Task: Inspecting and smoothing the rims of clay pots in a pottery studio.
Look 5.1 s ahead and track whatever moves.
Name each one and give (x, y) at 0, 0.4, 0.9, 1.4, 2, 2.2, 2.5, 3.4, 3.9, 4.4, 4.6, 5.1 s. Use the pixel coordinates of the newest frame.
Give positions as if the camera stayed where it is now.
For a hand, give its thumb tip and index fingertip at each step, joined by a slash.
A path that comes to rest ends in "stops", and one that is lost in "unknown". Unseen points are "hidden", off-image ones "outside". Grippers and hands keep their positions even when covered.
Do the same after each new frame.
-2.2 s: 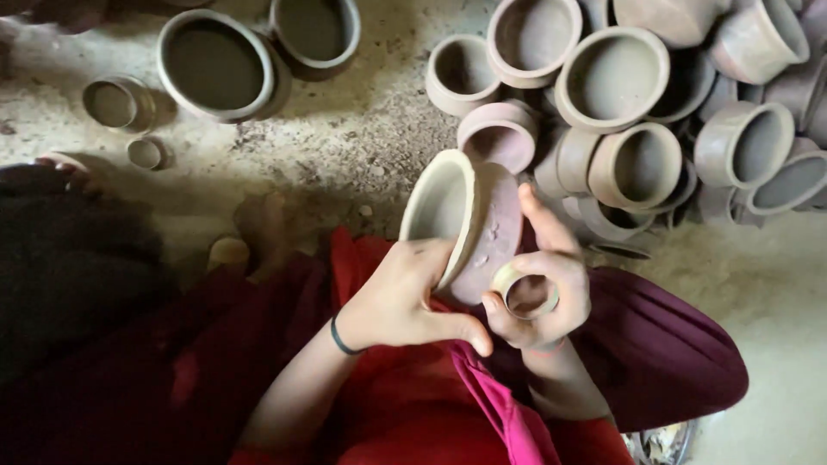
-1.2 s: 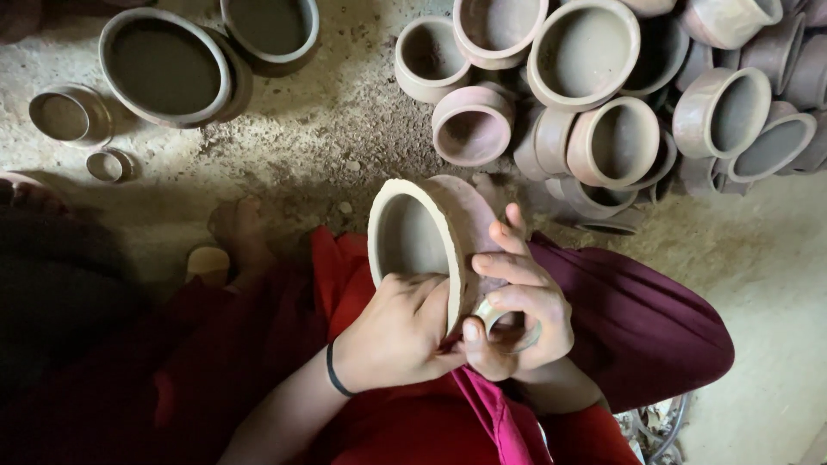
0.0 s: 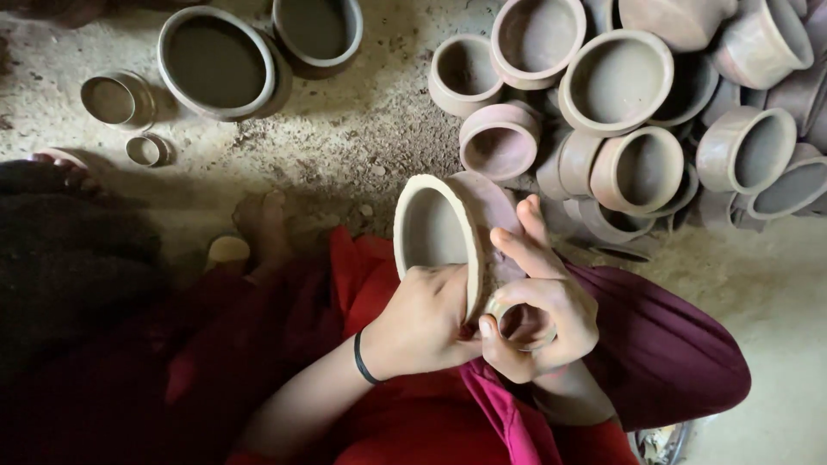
small clay pot with a rough rim: (460, 248) (465, 250) (463, 260) (451, 245) (453, 255) (453, 254) (460, 263) (454, 263) (441, 254) stops
metal ring scraper: (523, 323) (489, 330) (521, 190) (510, 317) (510, 313) (524, 319) (531, 306) (598, 228) (470, 317) (482, 308) (512, 311) (524, 298)
left hand: (492, 336)/(480, 292) (489, 318)/(485, 262) (470, 343)/(465, 299) (476, 330)/(472, 275) (484, 343)/(478, 294) (483, 340)/(473, 293) (492, 350)/(487, 308) (465, 346)/(461, 305) (473, 344)/(476, 279) (464, 341)/(467, 276) (468, 343)/(468, 285) (473, 341)/(473, 281)
right hand: (490, 310)/(507, 283) (477, 334)/(489, 297) (514, 199)/(502, 171) (481, 318)/(504, 282) (485, 317)/(503, 282) (495, 319)/(509, 291) (501, 302)/(511, 272) (546, 238)/(552, 199) (448, 366)/(467, 280) (456, 322)/(475, 265) (482, 331)/(494, 269) (491, 320)/(501, 252)

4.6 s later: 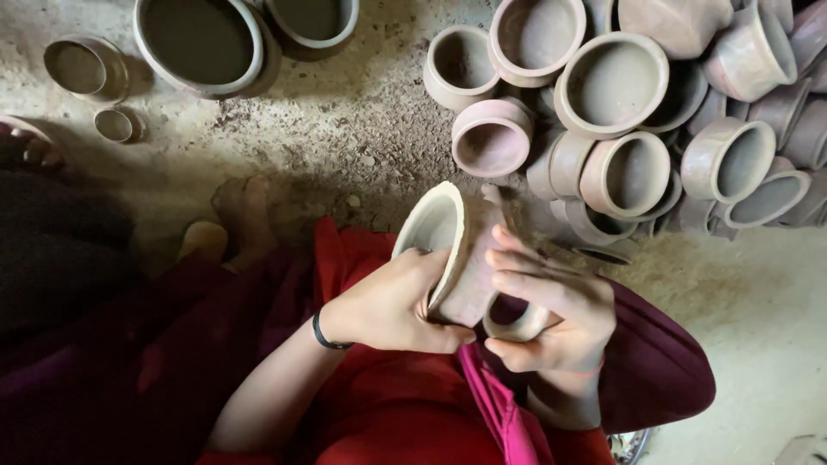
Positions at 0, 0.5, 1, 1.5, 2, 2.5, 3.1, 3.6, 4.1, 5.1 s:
small clay pot with a rough rim: (450, 253) (448, 253) (452, 261) (465, 269) (474, 277) (475, 274) (461, 262) (478, 257) (459, 251) (457, 249)
metal ring scraper: (516, 314) (527, 301) (537, 300) (556, 298) (565, 293) (565, 282) (510, 299) (537, 204) (488, 311) (532, 300)
left hand: (464, 343)/(466, 284) (470, 341)/(472, 281) (473, 350)/(471, 305) (483, 357)/(487, 313) (487, 358)/(487, 325) (486, 359)/(485, 328) (475, 306)/(484, 253) (463, 343)/(470, 306) (469, 341)/(480, 287) (478, 336)/(467, 294)
right hand: (483, 333)/(500, 270) (492, 322)/(505, 253) (511, 332)/(511, 257) (539, 337)/(530, 260) (555, 330)/(532, 256) (563, 330)/(525, 250) (543, 336)/(494, 250) (555, 209)/(531, 174) (456, 319)/(482, 264) (502, 319)/(519, 260)

